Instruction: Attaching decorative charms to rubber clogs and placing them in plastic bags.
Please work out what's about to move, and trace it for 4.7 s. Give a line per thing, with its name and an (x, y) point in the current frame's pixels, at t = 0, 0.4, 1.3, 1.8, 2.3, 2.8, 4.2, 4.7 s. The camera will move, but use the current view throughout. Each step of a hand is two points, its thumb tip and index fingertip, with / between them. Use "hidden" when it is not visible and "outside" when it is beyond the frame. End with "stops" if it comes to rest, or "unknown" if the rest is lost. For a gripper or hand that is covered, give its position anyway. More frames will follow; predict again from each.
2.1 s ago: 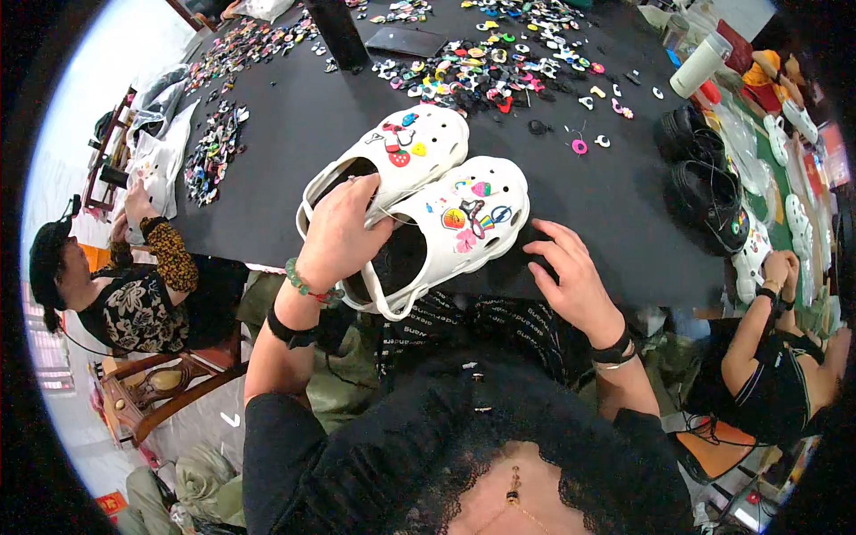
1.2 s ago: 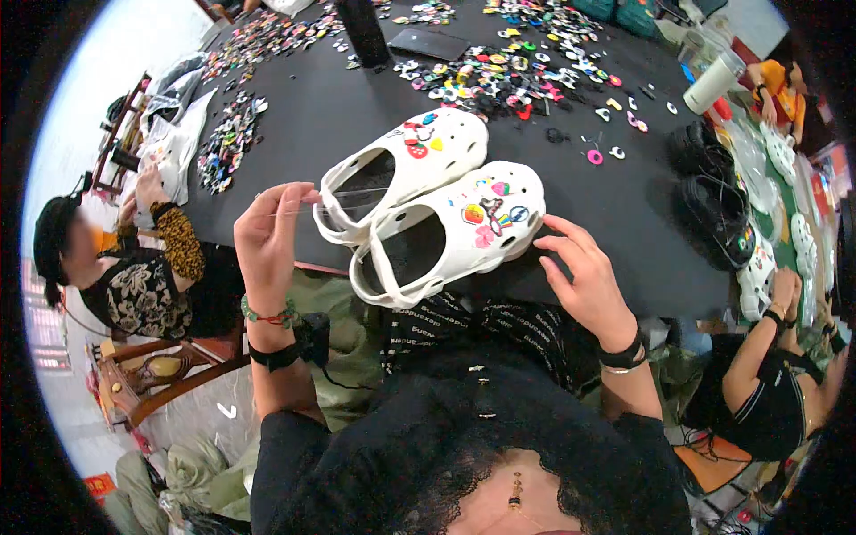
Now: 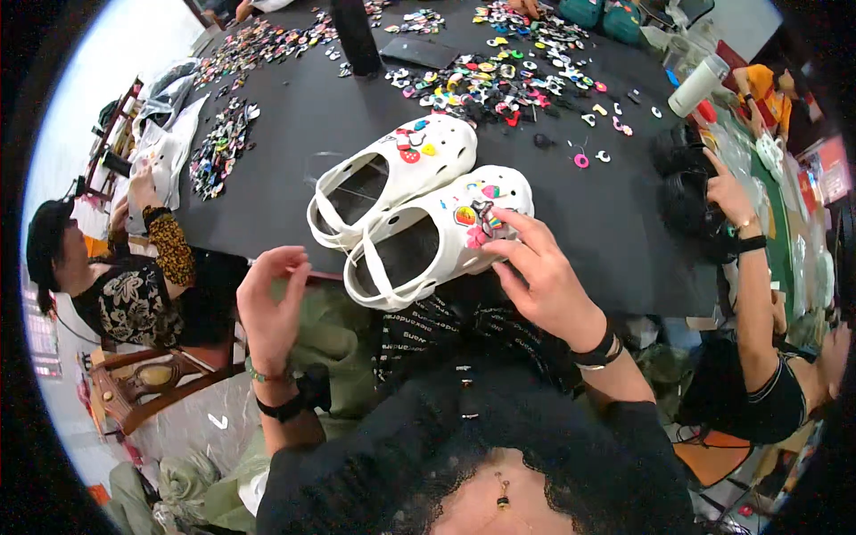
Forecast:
pair of white clogs with strawberry charms: (421, 210) (421, 210) (427, 209) (429, 211) (427, 207) (422, 206) (464, 233) (489, 240)
left hand: (305, 266)/(298, 246) (434, 267)/(449, 233) (415, 211)/(385, 185) (403, 220)/(394, 198) (402, 225)/(402, 202) (401, 237)/(395, 226) (411, 255)/(411, 233) (394, 266)/(403, 247)
right hand: (503, 266)/(496, 247) (515, 267)/(506, 246) (515, 268)/(508, 250) (521, 271)/(516, 253) (504, 260)/(518, 229) (506, 263)/(521, 235) (443, 234)/(435, 212) (498, 223)/(502, 211)

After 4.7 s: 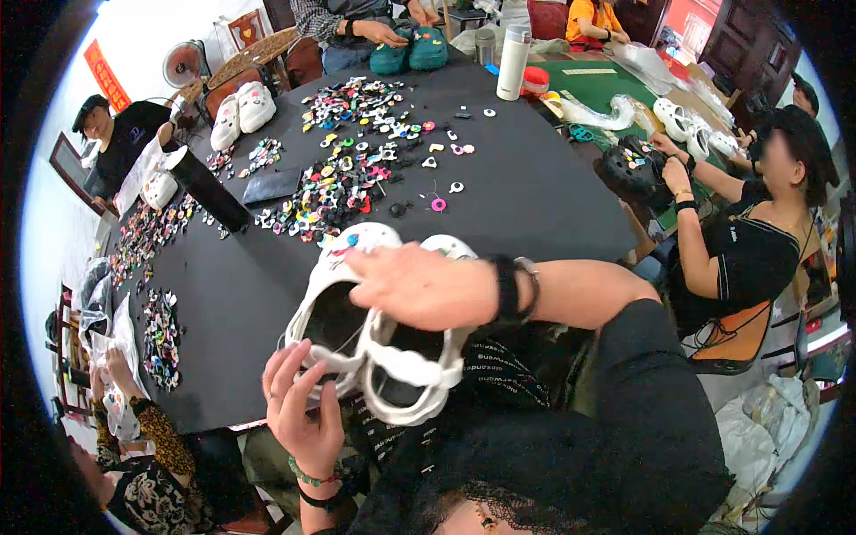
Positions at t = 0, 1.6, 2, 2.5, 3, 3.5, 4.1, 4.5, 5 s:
pair of white clogs with strawberry charms: (381, 325) (538, 161) stops
green woven sack: (274, 461) (303, 477) (315, 462) (319, 467) (312, 469) (307, 472) (311, 473) (320, 468) (349, 486)
left hand: (324, 383)/(319, 366) (294, 498)/(288, 496) (317, 474)/(314, 474) (383, 470)/(379, 461) (347, 444)/(335, 466) (332, 452)/(322, 462) (325, 432)/(318, 428) (359, 483)/(348, 484) (347, 463)/(327, 452)
right hand: (381, 308)/(380, 296) (440, 299)/(427, 282) stops

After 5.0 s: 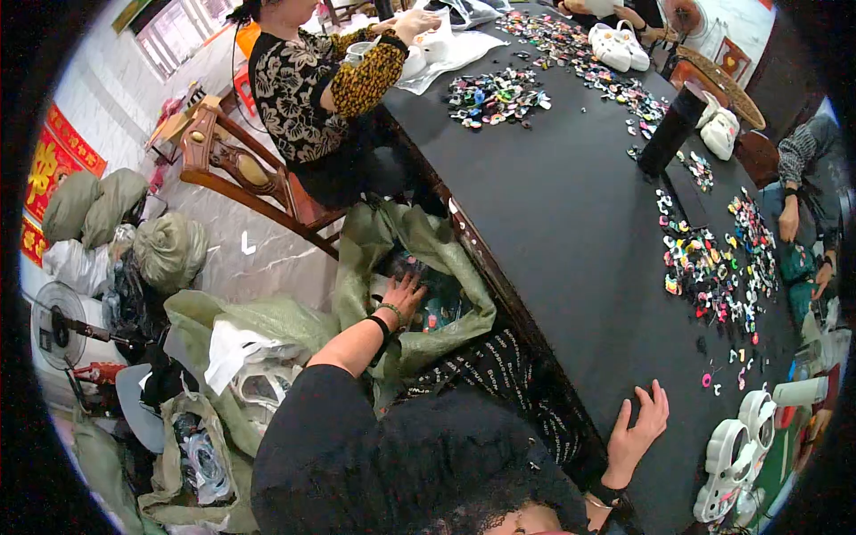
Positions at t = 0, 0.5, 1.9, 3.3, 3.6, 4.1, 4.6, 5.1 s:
bagged pair of teal clogs: (435, 305) (435, 305) (381, 184) (616, 151) (623, 162) (623, 162) (623, 162) (604, 174)
pair of white clogs with sunflower charm: hidden hidden (370, 276) (610, 275) (623, 283) (623, 283) (625, 267) (640, 319)
clear plastic bag with white backing: hidden hidden (370, 266) (616, 277) (634, 283) (634, 283) (629, 271) (637, 322)
left hand: (412, 310)/(419, 288) (406, 313)/(419, 304) (318, 210)/(324, 199) (602, 236)/(593, 151) (591, 232)/(586, 157) (558, 339)/(583, 286) (560, 344)/(585, 306) (555, 239)/(597, 197)

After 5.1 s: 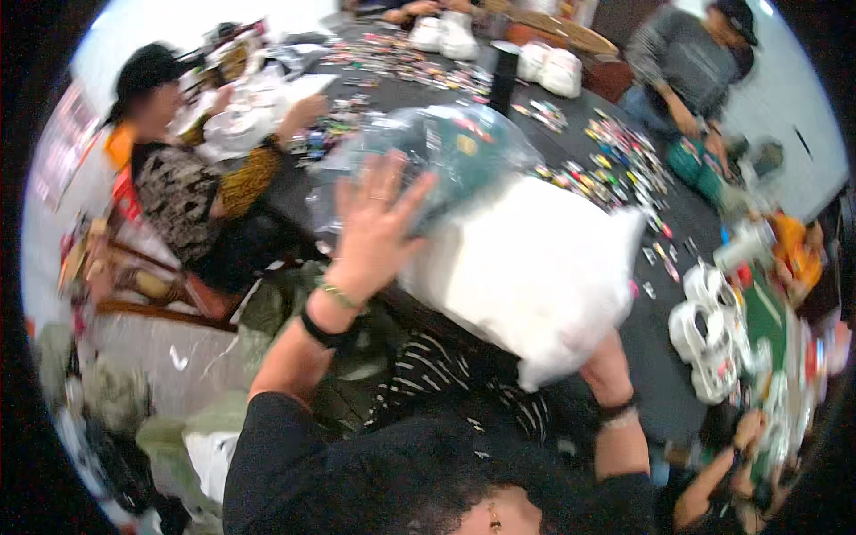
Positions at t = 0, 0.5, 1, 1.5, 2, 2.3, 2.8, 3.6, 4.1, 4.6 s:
bagged pair of teal clogs: (428, 160) (423, 179) (441, 167) stops
pair of white clogs with sunflower charm: (522, 267) (651, 296) (622, 282) (628, 285) (628, 285) (613, 292) (589, 294) (565, 305) (554, 308) (578, 325)
clear plastic bag with white backing: (522, 272) (651, 296) (603, 297) (604, 296) (602, 299) (586, 289) (566, 303) (551, 306) (542, 312) (571, 324)
left hand: (416, 236)/(432, 182) (428, 231)/(459, 209) (408, 239)/(435, 203) (508, 391)/(527, 384) (504, 324)/(535, 282) (487, 287)/(500, 243) (549, 336)/(565, 284) (515, 304)/(532, 290) (508, 300)/(529, 289) (516, 317)/(532, 308)
right hand: (563, 336)/(571, 292) (675, 356)/(717, 323) (573, 363)/(584, 328) (584, 334)/(596, 299) (572, 366)/(582, 344) (506, 367)/(515, 339) (670, 302)/(681, 292) (654, 298)/(648, 302) (636, 272)/(634, 279) (668, 301)/(664, 303)

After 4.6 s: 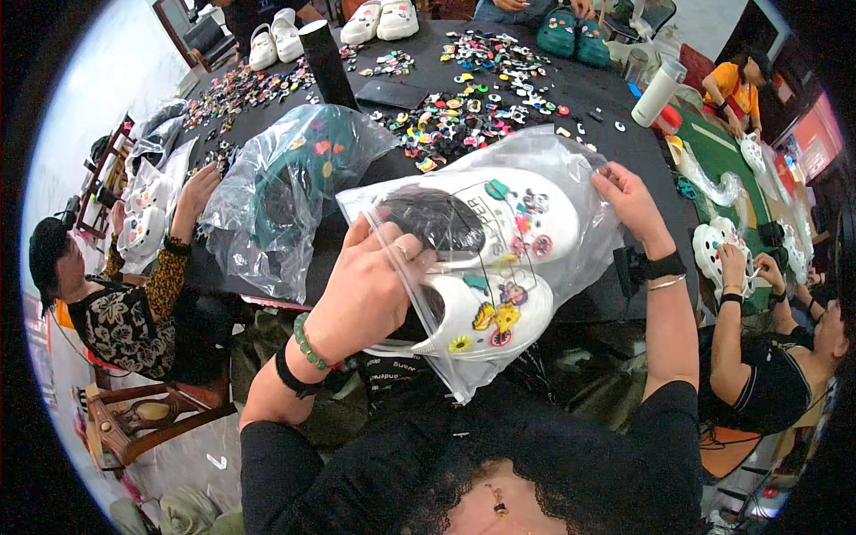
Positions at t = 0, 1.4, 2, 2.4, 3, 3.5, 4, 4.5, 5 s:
pair of white clogs with sunflower charm: (468, 261) (457, 248) (476, 259) (447, 256) (409, 219) (420, 223) (423, 223) (422, 227) (417, 234)
clear plastic bag with white backing: (488, 254) (521, 240) (541, 260) (540, 256) (621, 224) (751, 187) (743, 164) (709, 150) (709, 150)
left hand: (414, 279)/(425, 262) (407, 284)/(428, 268) (425, 308)/(446, 286) (410, 286)/(424, 265) (362, 238)/(357, 233) (377, 242)/(375, 229) (376, 244)/(374, 226) (388, 244)/(383, 236) (390, 257)/(388, 237)
right hand: (591, 181)/(589, 184) (620, 207)/(629, 183) (586, 197)/(563, 145) (606, 196)/(608, 198) (702, 222)/(706, 215) (779, 204)/(774, 202) (720, 171)/(727, 178) (712, 162)/(724, 146) (609, 182)/(604, 159)

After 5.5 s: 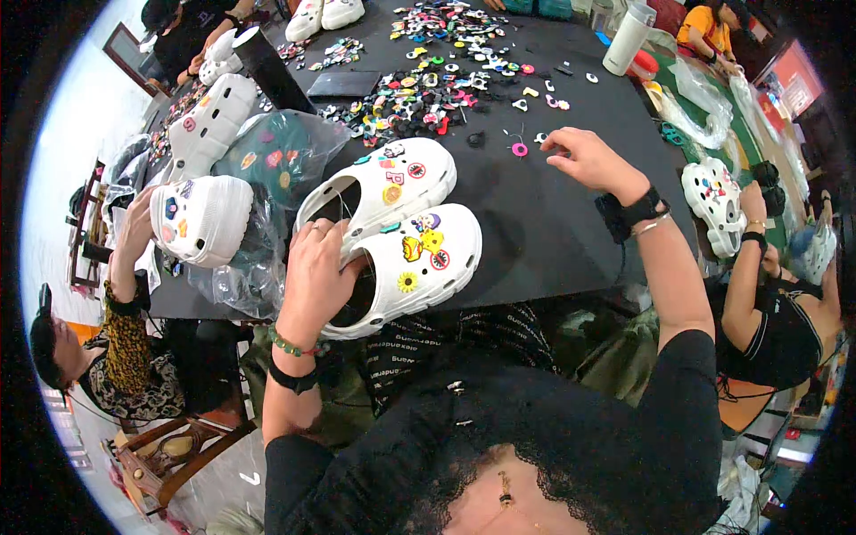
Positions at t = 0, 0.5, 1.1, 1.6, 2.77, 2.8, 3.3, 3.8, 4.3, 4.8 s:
round pink charm: (520, 150) (518, 149) (526, 178) (530, 181) (460, 124) (460, 124) (460, 124) (460, 124) (460, 124) (464, 131)
left hand: (357, 259)/(346, 225) (355, 263)/(347, 221) (361, 268)/(362, 236) (362, 265)/(355, 220) (323, 262)/(296, 234) (323, 261)/(296, 232) (350, 217)/(342, 195) (363, 202)/(348, 178) (367, 181)/(370, 197) (392, 169)/(410, 173)
right hand: (550, 162)/(548, 150) (516, 155)/(521, 143) (530, 187)/(525, 172) (539, 191)/(527, 176) (448, 284)/(436, 246) (446, 282)/(436, 245) (448, 269)/(443, 240) (492, 141)/(497, 129) (464, 141)/(472, 119) (469, 132)/(470, 121)

